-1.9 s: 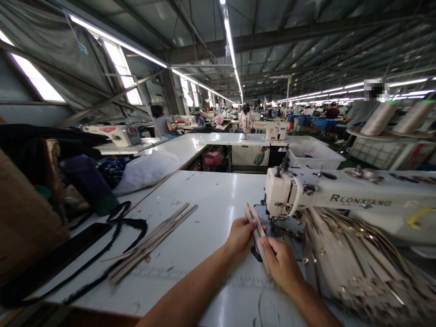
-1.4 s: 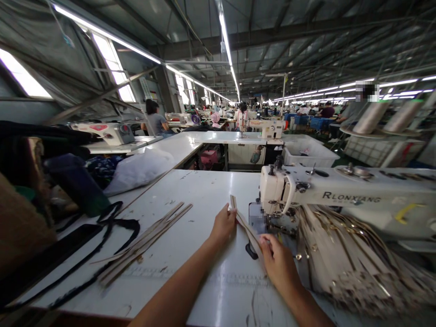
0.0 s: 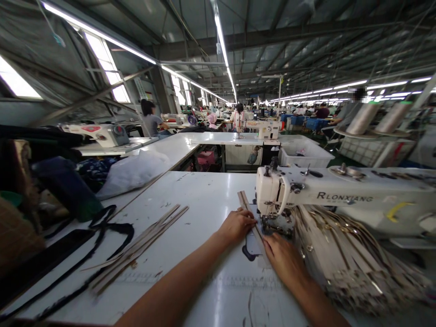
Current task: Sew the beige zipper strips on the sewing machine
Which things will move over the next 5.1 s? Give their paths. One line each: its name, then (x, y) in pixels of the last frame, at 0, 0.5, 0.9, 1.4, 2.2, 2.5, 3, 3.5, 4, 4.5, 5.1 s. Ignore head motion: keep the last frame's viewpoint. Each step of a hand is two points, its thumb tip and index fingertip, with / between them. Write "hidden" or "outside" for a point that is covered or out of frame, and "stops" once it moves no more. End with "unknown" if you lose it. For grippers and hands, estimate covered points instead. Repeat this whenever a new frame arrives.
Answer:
beige zipper strip with gold teeth: (255, 231) (260, 227) (260, 227) (261, 227) (263, 227) (263, 227) (265, 226) (264, 226) (264, 226) stops
left hand: (254, 225)/(260, 224) (258, 222)/(261, 225) (258, 223)/(260, 225) (259, 220)/(259, 225) (259, 223)/(260, 225) (260, 226)/(261, 224) (263, 245)/(265, 237) (263, 248)/(270, 243) (263, 248)/(270, 244) (264, 245)/(268, 245) (262, 241)/(265, 233)
right hand: (268, 243)/(261, 241) (271, 242)/(264, 236) (271, 243)/(264, 240) (270, 242)/(264, 236) (271, 245)/(265, 239) (271, 244)/(265, 239) (272, 247)/(267, 241) (272, 250)/(269, 249) (271, 251)/(275, 265) (271, 248)/(270, 256) (270, 243)/(264, 230)

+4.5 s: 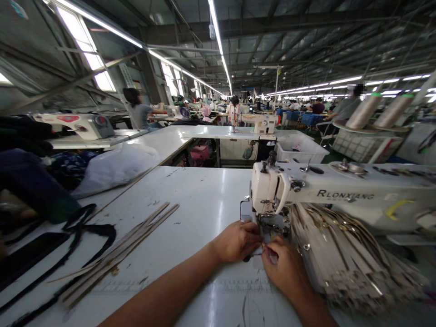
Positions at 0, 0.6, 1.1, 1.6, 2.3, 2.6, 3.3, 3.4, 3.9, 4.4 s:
beige zipper strip with gold teeth: (259, 223) (258, 221) (255, 215) (251, 208) (232, 229) (263, 258) (267, 275) stops
left hand: (259, 245)/(264, 245) (258, 241)/(261, 233) (255, 238)/(259, 223) (252, 234)/(254, 213) (238, 243)/(235, 248) (256, 213)/(247, 212) (258, 235)/(262, 237) (259, 236)/(262, 238) stops
right hand: (267, 248)/(266, 255) (266, 242)/(260, 229) (266, 244)/(260, 232) (266, 245)/(259, 235) (267, 245)/(260, 234) (268, 239)/(261, 232) (268, 241)/(262, 238) stops

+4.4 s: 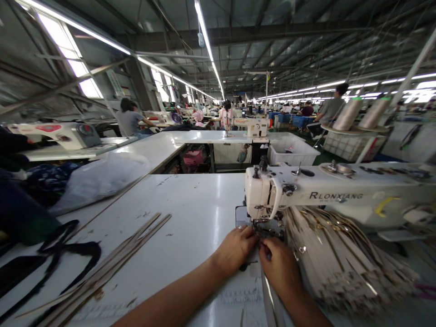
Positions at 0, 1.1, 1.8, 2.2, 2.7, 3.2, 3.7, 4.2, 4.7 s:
beige zipper strip with gold teeth: (266, 284) (265, 289) (265, 287) (265, 282) (265, 282) (260, 276) (256, 265) (256, 264) (256, 261)
right hand: (265, 246)/(259, 245) (263, 245)/(256, 239) (263, 246)/(258, 245) (270, 267)/(261, 258) (270, 267)/(259, 261) (263, 245)/(258, 247) (262, 242)/(256, 235) stops

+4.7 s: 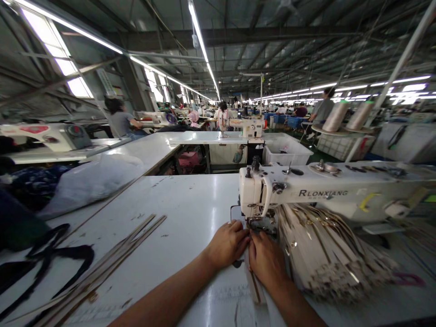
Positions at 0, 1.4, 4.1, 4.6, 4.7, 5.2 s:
beige zipper strip with gold teeth: (249, 259) (135, 252) stops
left hand: (248, 239)/(249, 239) (151, 234)/(153, 221) (226, 219)/(224, 221) (234, 227)/(235, 229) (234, 227)/(234, 230) (228, 219)/(229, 224)
right hand: (255, 241)/(249, 234) (253, 249)/(243, 245) (239, 237)/(239, 249) (236, 242)/(236, 255) (234, 243)/(235, 258) (230, 251)/(235, 268)

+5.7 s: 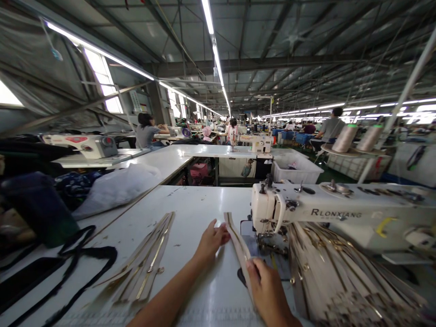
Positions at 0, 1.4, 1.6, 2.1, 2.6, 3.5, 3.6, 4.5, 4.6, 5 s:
beige zipper strip with gold teeth: (242, 254) (255, 260) (254, 259) (257, 246) (259, 245) stops
left hand: (227, 223)/(224, 221) (252, 256)/(258, 257) (252, 256)/(258, 256) unknown
right hand: (249, 264)/(246, 275) (268, 280)/(257, 271) (269, 282)/(258, 275) (267, 265)/(259, 260) (268, 263)/(261, 257) (269, 267)/(261, 263) (269, 266)/(261, 261) (270, 276)/(267, 281) (270, 276)/(267, 281) (274, 272)/(269, 280)

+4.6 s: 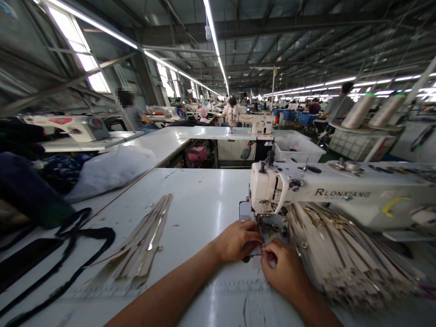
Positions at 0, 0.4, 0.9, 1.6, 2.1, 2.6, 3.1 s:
left hand: (257, 244)/(264, 244) (255, 245)/(265, 247) (255, 246)/(266, 249) (258, 253)/(266, 250) (258, 244)/(260, 239) (257, 241)/(260, 226) (257, 241)/(259, 225)
right hand: (267, 253)/(264, 258) (271, 250)/(266, 256) (274, 248)/(268, 257) (269, 250)/(271, 264) (267, 245)/(261, 241) (265, 244)/(261, 233) (266, 246)/(259, 238)

